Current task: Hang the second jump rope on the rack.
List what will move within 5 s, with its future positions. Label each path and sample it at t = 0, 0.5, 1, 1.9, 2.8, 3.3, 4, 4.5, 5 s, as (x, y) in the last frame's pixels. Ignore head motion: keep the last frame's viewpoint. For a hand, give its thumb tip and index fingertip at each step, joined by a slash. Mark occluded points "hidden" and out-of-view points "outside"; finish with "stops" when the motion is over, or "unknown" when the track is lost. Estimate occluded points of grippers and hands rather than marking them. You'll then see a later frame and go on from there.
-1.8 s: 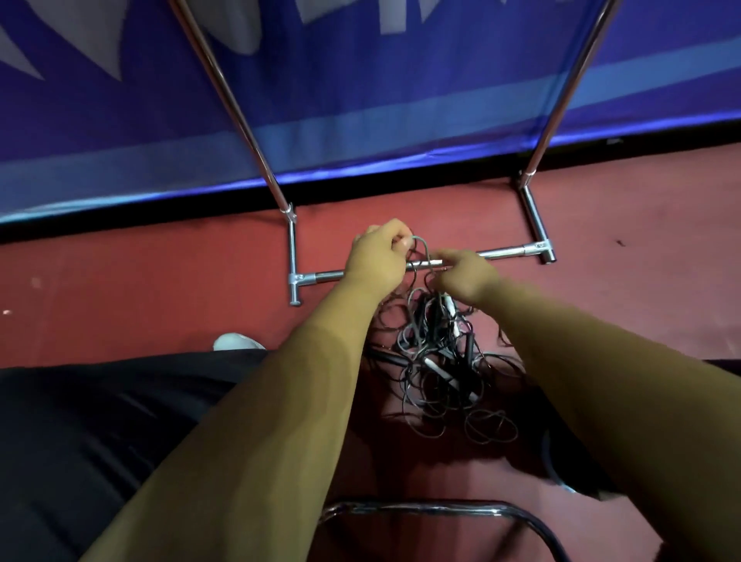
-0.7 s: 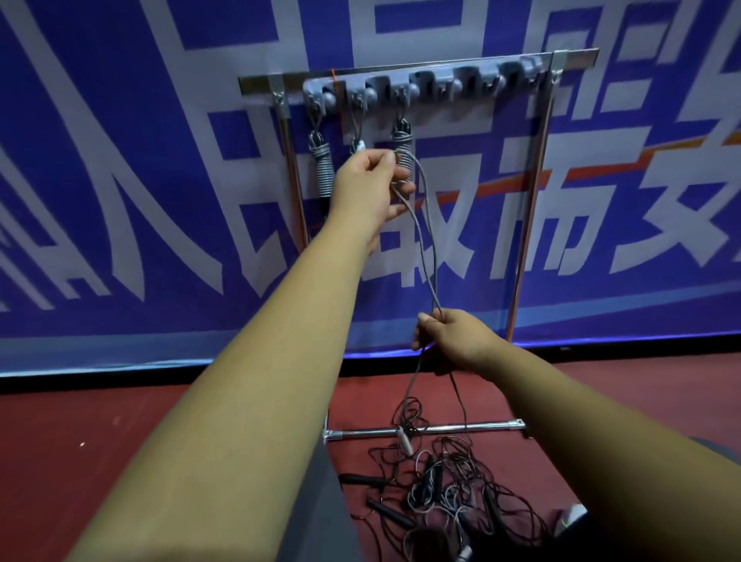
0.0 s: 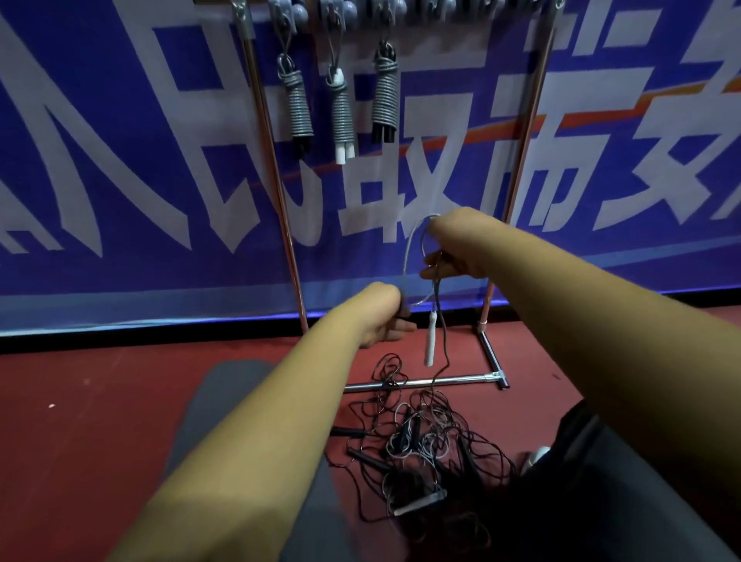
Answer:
gray jump rope with white handles: (435, 313) (436, 339) (425, 344) (427, 329) (427, 323) (450, 311) (438, 314) (439, 330) (435, 319)
left hand: (398, 306)/(409, 304) (384, 299)/(381, 296) (425, 316)/(423, 311) (420, 282)/(424, 290) (371, 282)/(371, 282) (437, 336)/(438, 336) (401, 308)/(414, 301) (415, 291)/(420, 295) (393, 302)/(404, 300)
right hand: (430, 235)/(431, 251) (458, 289)/(458, 298) (446, 254)/(448, 263) (420, 318)/(417, 331) (416, 315)/(412, 323) (453, 268)/(443, 273) (433, 287)/(428, 290) (444, 316)/(435, 319) (430, 294)/(423, 301)

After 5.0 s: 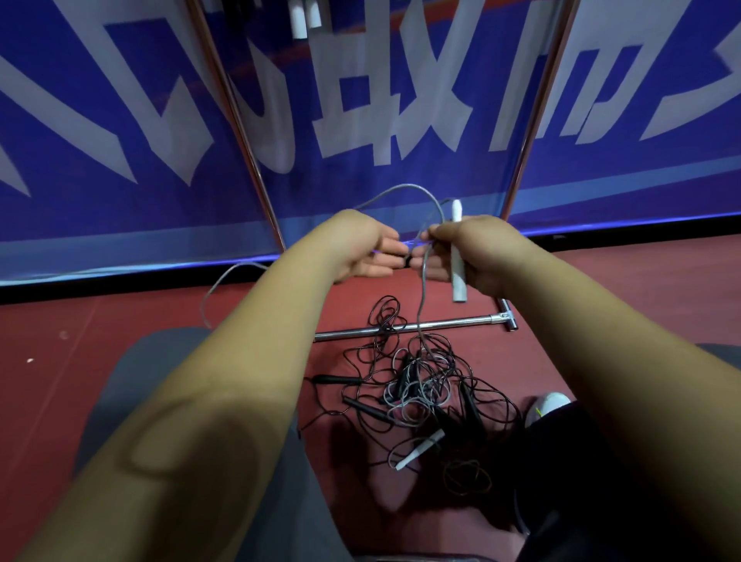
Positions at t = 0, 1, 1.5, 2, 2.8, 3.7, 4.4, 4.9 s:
gray jump rope with white handles: (438, 264) (441, 274) (448, 286) (438, 281) (451, 290) (453, 269) (426, 316) (438, 297)
left hand: (383, 243)/(398, 240) (382, 242)/(398, 241) (422, 264)/(427, 279) (373, 214)/(386, 234) (395, 210)/(409, 220) (399, 262)/(414, 266) (316, 206)/(321, 202) (393, 276)/(413, 261)
right hand: (432, 233)/(422, 242) (427, 251)/(416, 256) (465, 231)/(455, 236) (424, 248)/(413, 256) (435, 272)/(423, 279) (453, 221)/(441, 226) (405, 288)/(396, 305) (410, 253)/(399, 271)

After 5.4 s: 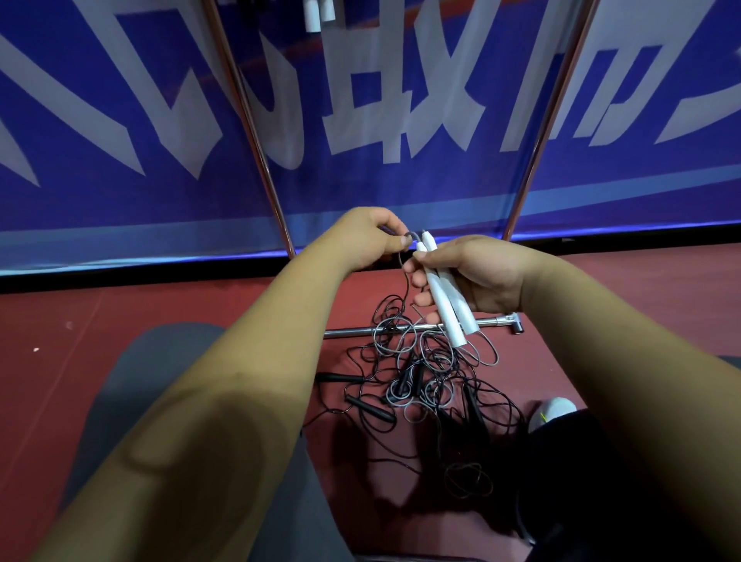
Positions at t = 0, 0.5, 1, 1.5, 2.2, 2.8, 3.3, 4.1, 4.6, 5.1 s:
gray jump rope with white handles: (445, 290) (442, 284) (428, 250) (425, 226) (423, 224) (419, 224) (427, 215) (496, 184) (487, 193) (462, 204)
left hand: (409, 241)/(408, 236) (410, 239)/(429, 235) (387, 218)/(397, 218) (387, 190)/(393, 202) (413, 204)/(410, 198) (413, 207)/(408, 200) (394, 170)/(395, 196) (444, 245)/(444, 259) (415, 247)/(409, 234) (397, 232)/(394, 234)
right hand: (414, 259)/(404, 275) (412, 258)/(404, 276) (417, 245)/(404, 262) (418, 235)/(422, 235) (429, 249)/(414, 243) (396, 255)/(405, 241) (409, 236)/(410, 236) (474, 177)/(476, 180) (465, 190)/(470, 191) (439, 208)/(440, 209)

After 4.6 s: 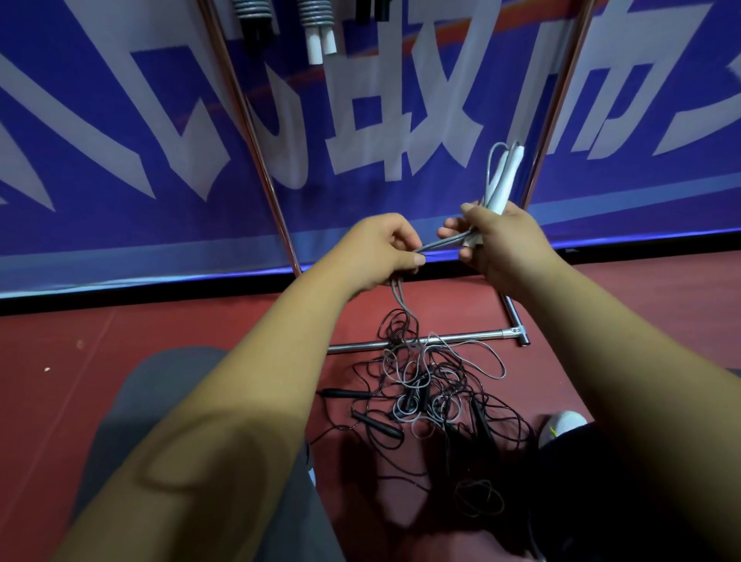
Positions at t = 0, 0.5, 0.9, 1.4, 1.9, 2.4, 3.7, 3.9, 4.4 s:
gray jump rope with white handles: (486, 211) (462, 222) (430, 244) (409, 335) (433, 245) (443, 228) (432, 229) (427, 232) (455, 218)
left hand: (418, 265)/(412, 252) (400, 250)/(397, 252) (386, 259)/(393, 255) (407, 274)/(418, 263) (380, 267)/(386, 276) (416, 260)/(405, 267) (405, 206)/(405, 217) (403, 206)/(405, 216) (412, 256)/(412, 268)
right hand: (464, 208)/(470, 209) (440, 226)/(441, 227) (416, 272)/(396, 283) (421, 377)/(415, 376) (418, 270)/(416, 260) (445, 211)/(431, 244) (433, 226)/(427, 237) (430, 249)/(419, 243) (447, 224)/(448, 230)

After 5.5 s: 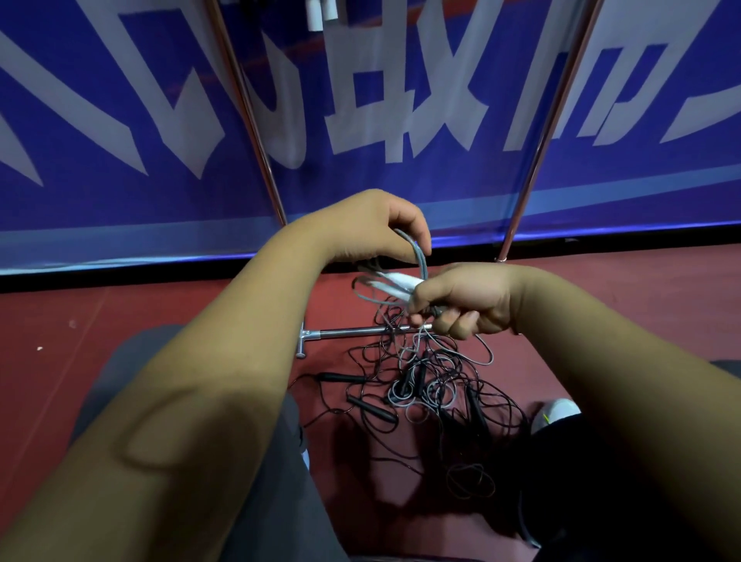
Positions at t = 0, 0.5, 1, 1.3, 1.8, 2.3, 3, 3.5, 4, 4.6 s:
gray jump rope with white handles: (410, 290) (424, 226) (443, 209) (441, 205) (418, 218) (411, 296) (418, 224) (423, 218) stops
left hand: (413, 259)/(427, 249) (390, 250)/(388, 266) (386, 263)/(393, 252) (390, 252)/(381, 256) (394, 239)/(395, 241) (409, 253)/(417, 245) (380, 244)/(385, 255) (422, 181)/(410, 233) (392, 187)/(397, 182) (397, 181)/(403, 182)
right hand: (415, 313)/(418, 315) (419, 203)/(412, 238) (439, 207)/(426, 214) (434, 209)/(419, 208) (425, 241)/(426, 243) (420, 309)/(420, 318) (414, 205)/(411, 241) (424, 223)/(417, 230) (424, 222)/(420, 230) (424, 229)/(420, 233)

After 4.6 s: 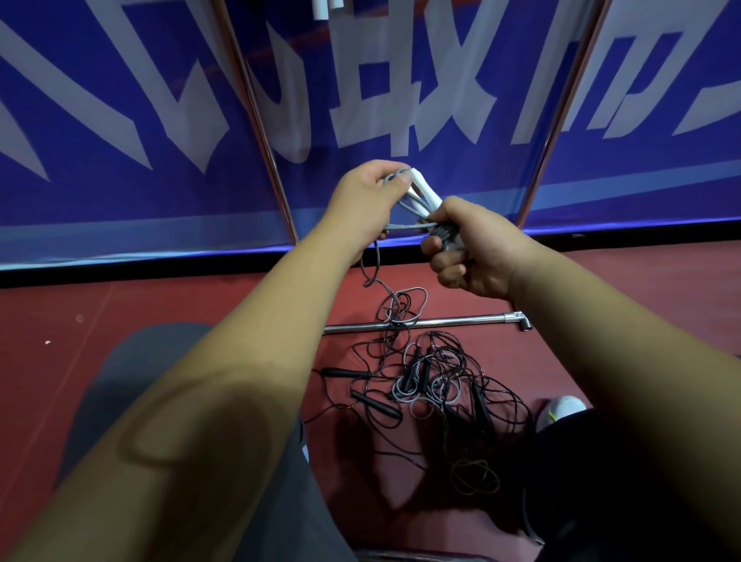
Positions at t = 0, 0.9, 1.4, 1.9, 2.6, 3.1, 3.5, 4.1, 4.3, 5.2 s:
gray jump rope with white handles: (431, 213) (439, 208) (418, 272) (434, 229) (451, 210) (448, 206) (422, 274) (434, 231) (432, 224) (447, 206)
left hand: (404, 174)/(410, 175) (397, 242)/(402, 254) (420, 232)/(426, 225) (414, 237)/(427, 227) (408, 242)/(416, 239) (404, 257)/(397, 259) (410, 248)/(417, 242) (405, 241)/(415, 228) (399, 256)/(393, 259) (416, 222)/(405, 243)
right hand: (430, 222)/(427, 227) (438, 220)/(447, 225) (425, 293)/(429, 303) (434, 248)/(441, 248) (454, 204)/(457, 222) (442, 200)/(449, 217) (422, 283)/(428, 317) (433, 248)/(439, 255) (426, 210)/(432, 235) (447, 195)/(446, 218)

